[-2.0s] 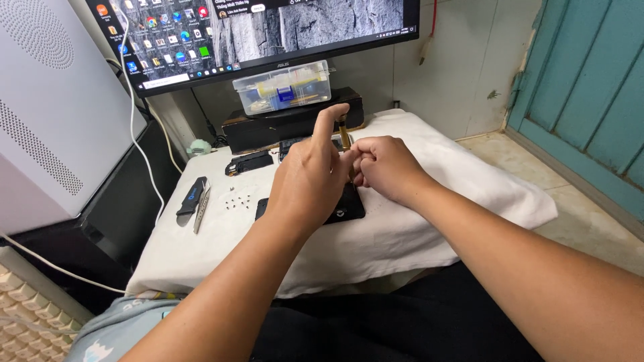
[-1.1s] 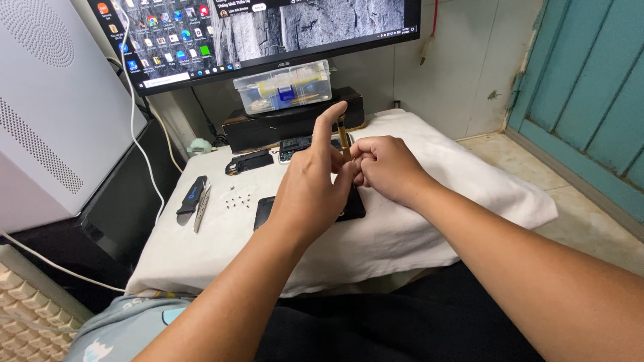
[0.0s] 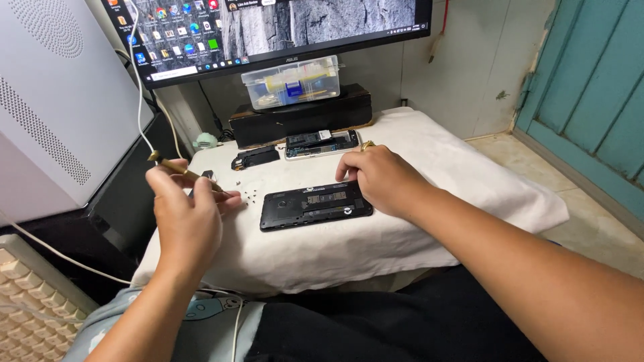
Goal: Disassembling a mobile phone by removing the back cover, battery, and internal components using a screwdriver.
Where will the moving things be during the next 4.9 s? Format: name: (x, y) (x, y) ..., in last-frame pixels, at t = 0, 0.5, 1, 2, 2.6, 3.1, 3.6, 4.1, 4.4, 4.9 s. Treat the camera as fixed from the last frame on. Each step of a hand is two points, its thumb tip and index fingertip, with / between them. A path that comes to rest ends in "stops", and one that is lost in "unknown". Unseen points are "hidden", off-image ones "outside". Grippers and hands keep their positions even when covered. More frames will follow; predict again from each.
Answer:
gold precision screwdriver: (191, 177) (194, 177) (196, 177) (319, 144) (345, 134) (338, 138) (337, 137) (346, 132) (346, 133) (333, 135)
black phone body: (316, 208) (316, 209) (323, 192) (329, 199) stops
black phone back frame: (316, 205) (316, 205) (323, 189) (331, 194) stops
left hand: (200, 183)/(187, 165) (205, 183)/(192, 165) (206, 185)/(193, 165) (324, 154)/(301, 113) (343, 155)/(349, 99) (344, 158)/(338, 102) (342, 154)/(334, 99) (346, 151)/(352, 96) (348, 155)/(351, 99) (337, 153)/(325, 96)
right hand: (367, 166)/(342, 183) (339, 227)/(345, 182) (346, 225)/(351, 160) (343, 221)/(350, 180) stops

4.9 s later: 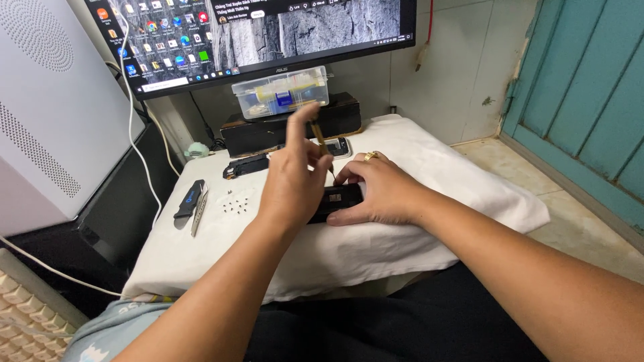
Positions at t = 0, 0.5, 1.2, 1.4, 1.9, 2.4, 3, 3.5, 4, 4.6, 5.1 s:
gold precision screwdriver: (322, 144) (186, 173) (174, 175) (172, 189) (199, 201) (205, 204) (216, 190) (203, 210) (227, 172) (229, 172) (178, 178)
left hand: (327, 161)/(313, 105) (210, 180)/(168, 154) (186, 181)/(175, 171) (186, 193)/(173, 182) (212, 208)/(202, 193) (219, 210)/(208, 194) (230, 196)/(206, 174) (215, 214)/(192, 198) (239, 177)/(199, 140) (240, 177)/(200, 140) (193, 180)/(176, 165)
right hand: (329, 229)/(341, 185) (332, 226)/(337, 186) (333, 227)/(336, 182) (335, 225)/(334, 181) (336, 224)/(332, 173) (339, 223)/(332, 168) (337, 222)/(331, 169) (338, 222)/(332, 161) (336, 217)/(328, 173) (337, 217)/(328, 173) (336, 221)/(333, 176)

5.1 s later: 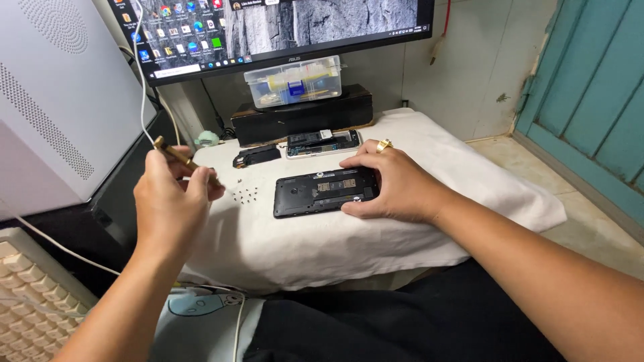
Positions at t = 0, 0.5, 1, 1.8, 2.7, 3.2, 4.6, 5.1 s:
gold precision screwdriver: (189, 165) (185, 162) (211, 204) hidden hidden hidden (208, 218) (208, 218)
black phone body: (327, 195) (327, 196) (328, 197) (328, 194) (330, 201) (333, 205) (333, 205) (341, 196)
black phone back frame: (327, 191) (327, 192) (328, 193) (328, 190) (329, 194) (328, 187) (341, 149) (414, 114)
left hand: (204, 167)/(187, 152) (198, 169)/(182, 157) (212, 217)/(207, 202) (310, 213)/(296, 177) (318, 220)/(293, 184) (315, 203)/(299, 161) (348, 170)/(320, 119) (324, 203)/(319, 182)
right hand: (345, 213)/(343, 168) (345, 214)/(343, 173) (343, 214)/(345, 175) (345, 216)/(348, 177) (346, 218)/(344, 180) (344, 212)/(343, 173) (352, 168)/(348, 150) (397, 124)/(379, 127)

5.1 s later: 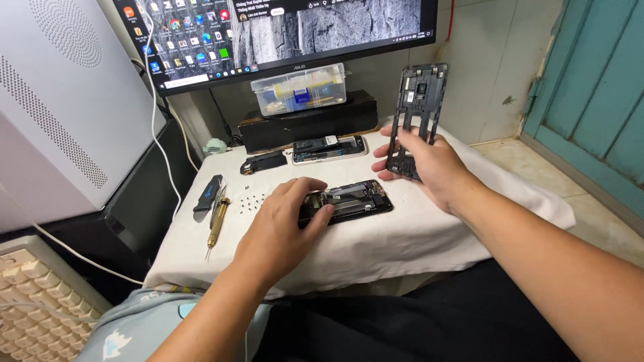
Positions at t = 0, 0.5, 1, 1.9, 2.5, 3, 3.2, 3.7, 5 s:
black phone body: (344, 203) (338, 205) (332, 209) (337, 198) (392, 147) (387, 147) stops
black phone back frame: (417, 121) (404, 129) (405, 139) (403, 132) stops
white-edged opened phone: (329, 152) (329, 152) (329, 152) (329, 152) (329, 152) (329, 152) (315, 153) (314, 154) (336, 200)
phone battery with white label: (316, 143) (316, 143) (316, 143) (316, 143) (316, 143) (316, 143) (316, 143) (316, 143) (331, 187)
left hand: (328, 210)/(323, 188) (319, 217)/(323, 184) (319, 213)/(321, 189) (288, 174)/(290, 163) (301, 176)/(297, 168) (305, 181)/(303, 178) (305, 180)/(305, 178) (307, 181)/(306, 179) (295, 193)/(294, 184)
right hand: (400, 130)/(382, 133) (390, 145)/(388, 134) (400, 151)/(427, 140) (355, 221)/(343, 166) (378, 155)/(417, 119) (342, 164)/(330, 140) (320, 164)/(321, 140) (341, 156)/(325, 155) (344, 215)/(343, 178)

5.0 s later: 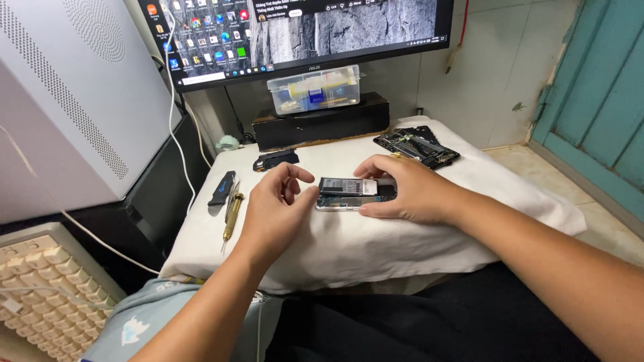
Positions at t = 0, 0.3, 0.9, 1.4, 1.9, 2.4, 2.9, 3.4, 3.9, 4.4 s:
phone battery with white label: (348, 186) (339, 194) (340, 192) (340, 186) (344, 181) (341, 185) (359, 187) stops
left hand: (313, 190)/(311, 182) (322, 207)/(321, 180) (322, 204)/(322, 175) (320, 199)/(321, 169) (321, 196)/(322, 176) (321, 192)/(318, 175) (338, 199)/(338, 178) (338, 199)/(334, 172) (337, 196)/(335, 170) (283, 155)/(292, 168)
right hand: (360, 214)/(359, 178) (355, 216)/(346, 184) (352, 201)/(351, 185) (353, 195)/(354, 180) (358, 192)/(355, 165) (399, 141)/(378, 132) (401, 145)/(375, 140) (400, 143)/(372, 140) (401, 143)/(372, 142) (351, 207)/(344, 184)

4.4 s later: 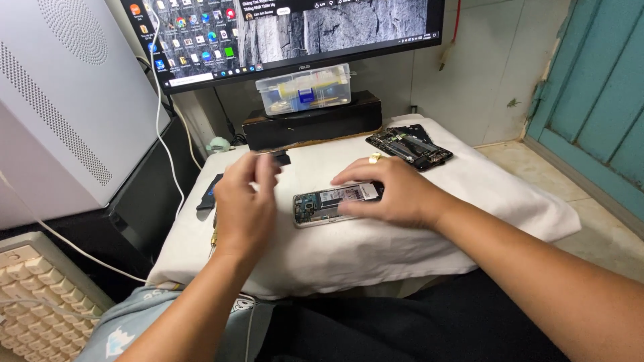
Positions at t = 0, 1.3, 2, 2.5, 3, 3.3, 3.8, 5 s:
phone battery with white label: (348, 194) (324, 197) stops
small black antenna cover: (276, 159) (276, 159) (276, 159) (276, 159) (276, 159) (276, 159) (267, 159) (314, 176)
left hand: (269, 158)/(278, 171) (250, 167)/(272, 182) (253, 167)/(274, 181) (254, 166)/(274, 179) (256, 166)/(275, 180) (257, 167)/(276, 181) (263, 167)/(275, 183) (284, 178)/(279, 156)
right hand: (339, 210)/(333, 187) (314, 238)/(313, 206) (311, 240)/(314, 214) (316, 225)/(305, 193) (312, 229)/(304, 209) (324, 216)/(321, 184) (280, 170)/(270, 150) (320, 201)/(317, 159)

